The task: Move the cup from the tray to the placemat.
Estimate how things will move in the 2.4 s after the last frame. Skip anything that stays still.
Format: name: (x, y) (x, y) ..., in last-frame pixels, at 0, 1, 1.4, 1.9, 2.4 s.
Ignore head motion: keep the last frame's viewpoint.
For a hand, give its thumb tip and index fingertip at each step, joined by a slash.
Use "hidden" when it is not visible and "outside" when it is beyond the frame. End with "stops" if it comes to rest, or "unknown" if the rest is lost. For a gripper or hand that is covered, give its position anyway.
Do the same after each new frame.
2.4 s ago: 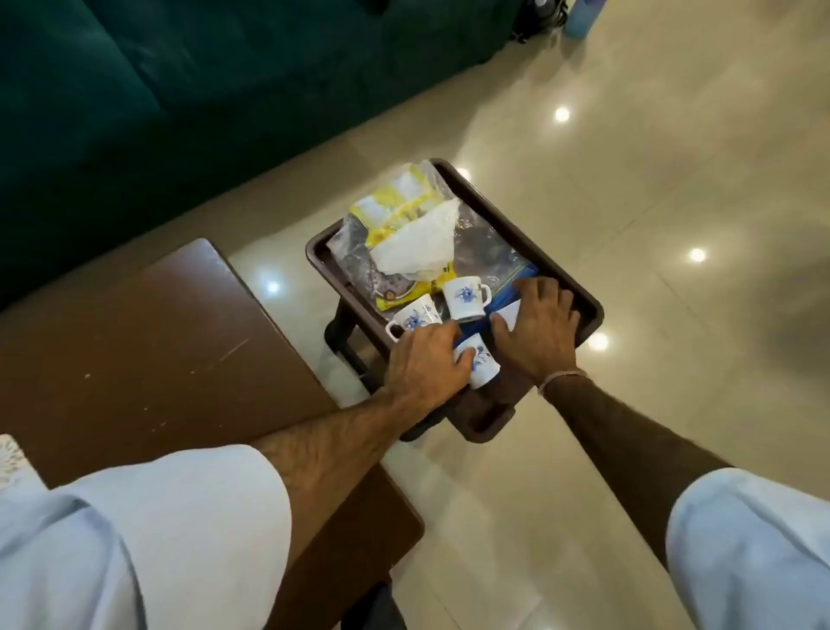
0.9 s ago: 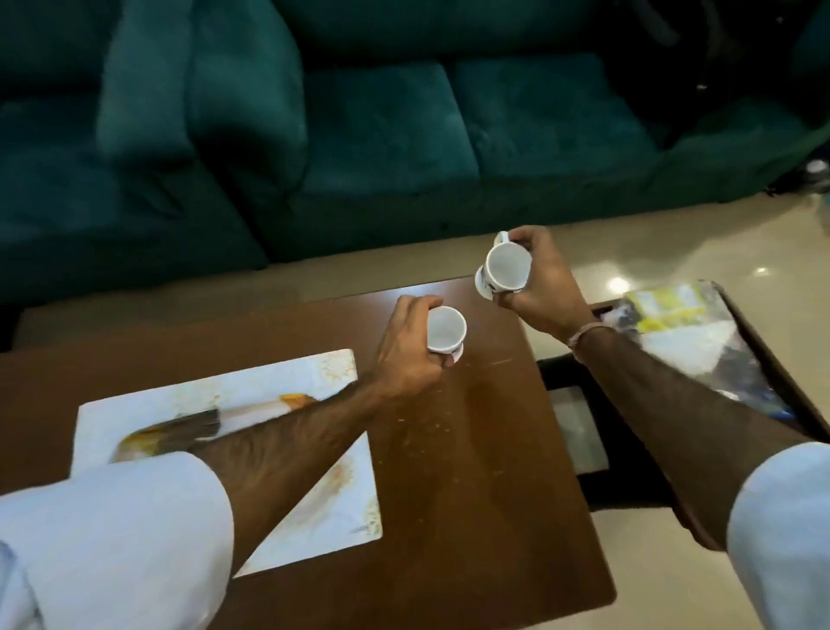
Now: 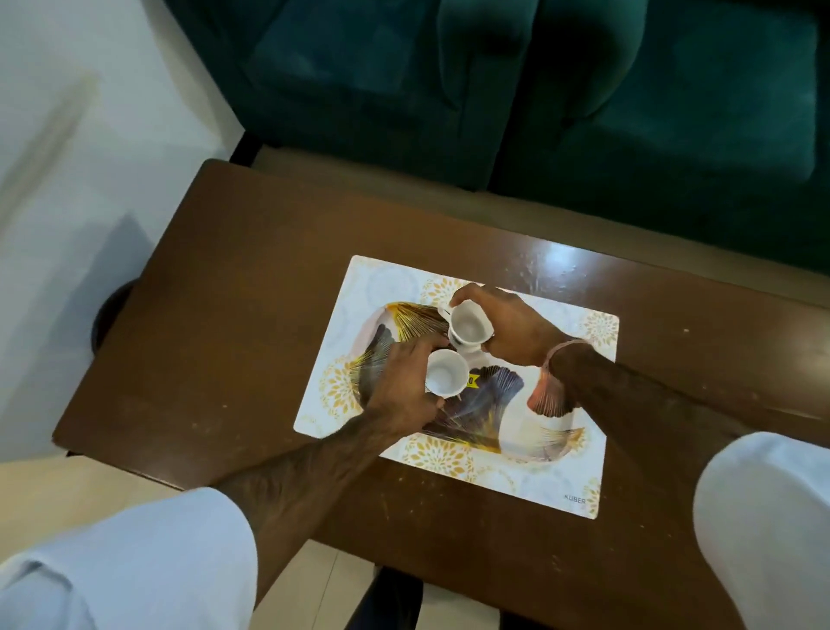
white cup with blue flowers: (446, 373) (438, 393) stops
white cup with blue flowers: (469, 325) (452, 350) stops
left hand: (447, 398)/(445, 344) (475, 286)/(455, 229) (769, 167)/(763, 67) outside outside
right hand: (471, 348)/(456, 302) (497, 289)/(499, 228) (817, 186)/outside outside outside

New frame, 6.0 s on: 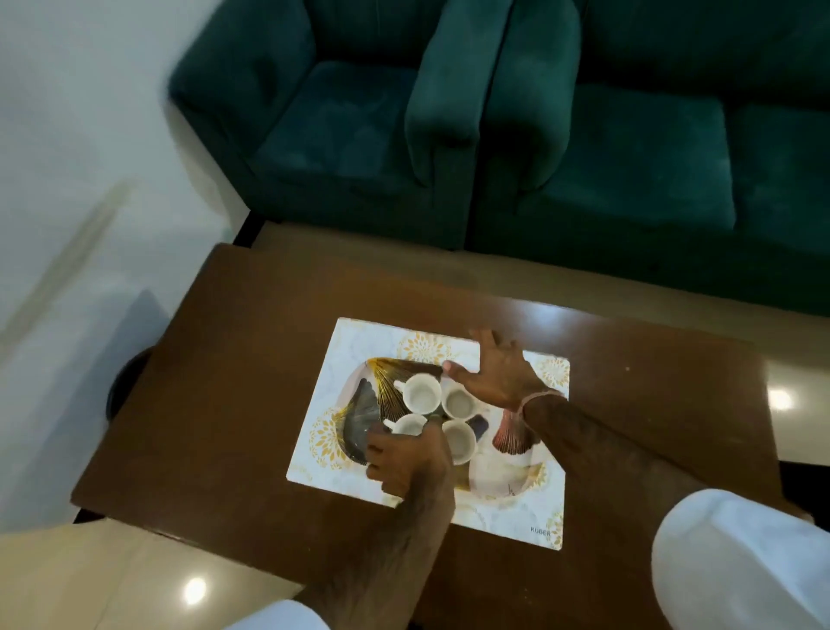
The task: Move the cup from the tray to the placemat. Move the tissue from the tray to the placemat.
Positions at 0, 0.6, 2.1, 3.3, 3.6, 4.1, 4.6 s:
left hand: (428, 420)/(375, 431) (463, 4)/outside unknown
right hand: (444, 363)/(472, 332) outside unknown

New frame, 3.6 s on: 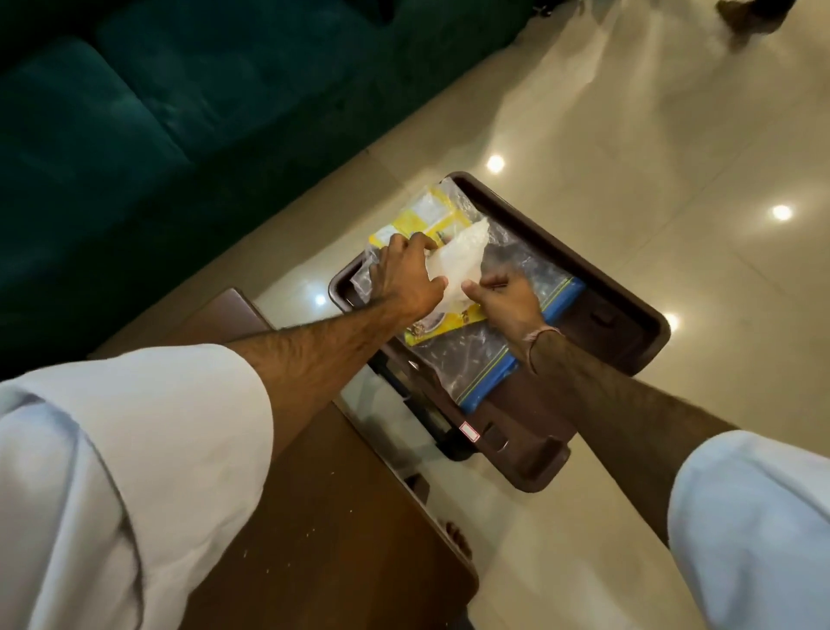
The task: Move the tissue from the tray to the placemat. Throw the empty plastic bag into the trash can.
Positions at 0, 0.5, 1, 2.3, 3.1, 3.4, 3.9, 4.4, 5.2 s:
white folded tissue: (456, 266) (456, 266) (456, 266) (407, 295) outside outside outside outside outside
clear zip bag with blue seal: (464, 296) (465, 280) (462, 263) (430, 298) stops
left hand: (445, 278)/(430, 244) (506, 376)/(496, 356) (483, 307)/(472, 310) (382, 336)/(362, 301) outside outside outside outside unknown
right hand: (462, 282)/(482, 284) (538, 343)/(543, 337) (494, 305)/(497, 288) (398, 289)/(401, 270) outside outside outside outside/(83, 621) unknown

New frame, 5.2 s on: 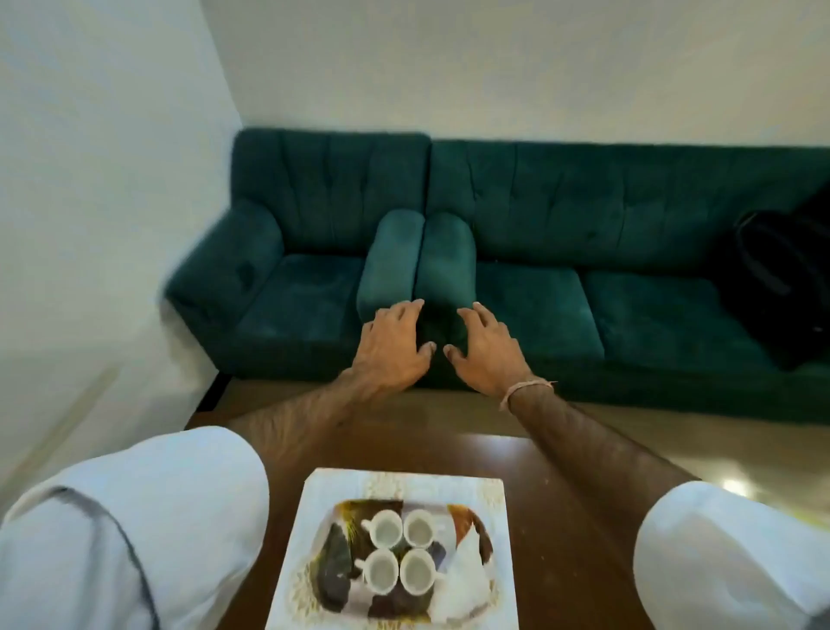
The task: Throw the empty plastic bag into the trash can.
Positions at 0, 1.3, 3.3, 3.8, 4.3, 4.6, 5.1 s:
clear zip bag with blue seal: (806, 574) (806, 574) outside outside (811, 567) (752, 534) (793, 446)
yellow ZOFF snack bag: (799, 564) (799, 564) (799, 564) outside outside outside outside
yellow ZOFF snack bag: (801, 517) (801, 517) (801, 517) (828, 546) outside outside outside
left hand: (434, 342)/(418, 296) outside (805, 519)/(798, 499) (788, 538)/(782, 529) (736, 493)/(749, 495) (705, 458)/(723, 465) (774, 398)/(808, 408)
right hand: (446, 347)/(461, 308) outside outside unknown

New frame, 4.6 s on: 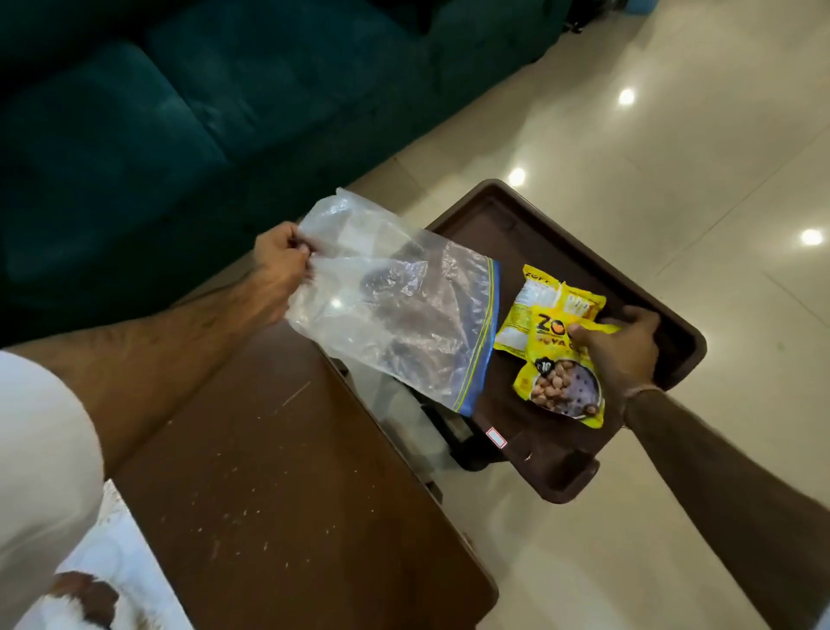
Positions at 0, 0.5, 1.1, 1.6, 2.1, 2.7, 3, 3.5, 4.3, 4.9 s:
clear zip bag with blue seal: (396, 301) (133, 176) hidden hidden hidden hidden hidden hidden outside outside
left hand: (301, 250)/(320, 246) (105, 109)/(145, 89) unknown
right hand: (572, 331)/(611, 320) (335, 175)/(289, 96) unknown

